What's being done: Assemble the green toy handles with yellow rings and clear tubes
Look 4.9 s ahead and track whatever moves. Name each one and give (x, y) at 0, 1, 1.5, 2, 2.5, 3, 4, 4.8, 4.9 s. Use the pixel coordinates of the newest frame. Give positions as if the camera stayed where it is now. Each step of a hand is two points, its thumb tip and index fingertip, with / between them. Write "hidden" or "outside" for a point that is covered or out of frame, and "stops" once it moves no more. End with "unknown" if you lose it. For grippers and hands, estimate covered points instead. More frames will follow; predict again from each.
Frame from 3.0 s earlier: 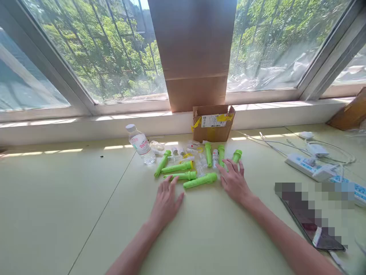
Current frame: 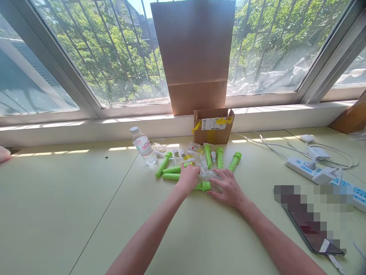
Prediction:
green toy handle: (201, 186) (216, 191) (217, 207) (212, 203) (213, 203) (215, 205) stops
yellow plastic ring: (186, 160) (193, 180) (197, 184) (195, 184) (196, 184) (198, 187) (199, 186) stops
left hand: (193, 175)/(198, 177) (193, 184)/(196, 180) (198, 188)/(199, 182) (194, 191)/(195, 181) (198, 192)/(199, 183) (201, 190)/(197, 182) (202, 191)/(198, 188) (205, 197)/(199, 192) (204, 196)/(198, 191)
right hand: (210, 190)/(209, 182) (223, 185)/(223, 180) (203, 193)/(201, 198) (202, 194)/(198, 186) (202, 196)/(198, 185) (203, 199)/(198, 182) (203, 196)/(199, 181) (206, 195)/(201, 182) (204, 200)/(201, 183)

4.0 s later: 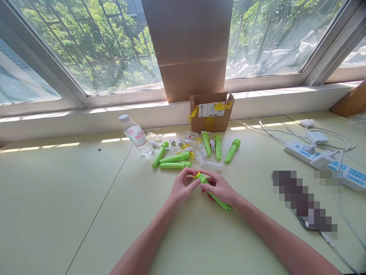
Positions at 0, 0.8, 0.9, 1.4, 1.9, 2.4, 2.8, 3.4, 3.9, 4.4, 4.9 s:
green toy handle: (214, 193) (216, 193) (215, 191) (207, 180) (205, 177) (207, 179) (205, 179) (209, 180) stops
right hand: (201, 185)/(197, 170) (204, 183)/(199, 171) (202, 189)/(199, 172) (205, 183)/(199, 174) (204, 181)/(201, 172) (206, 183)/(204, 177) stops

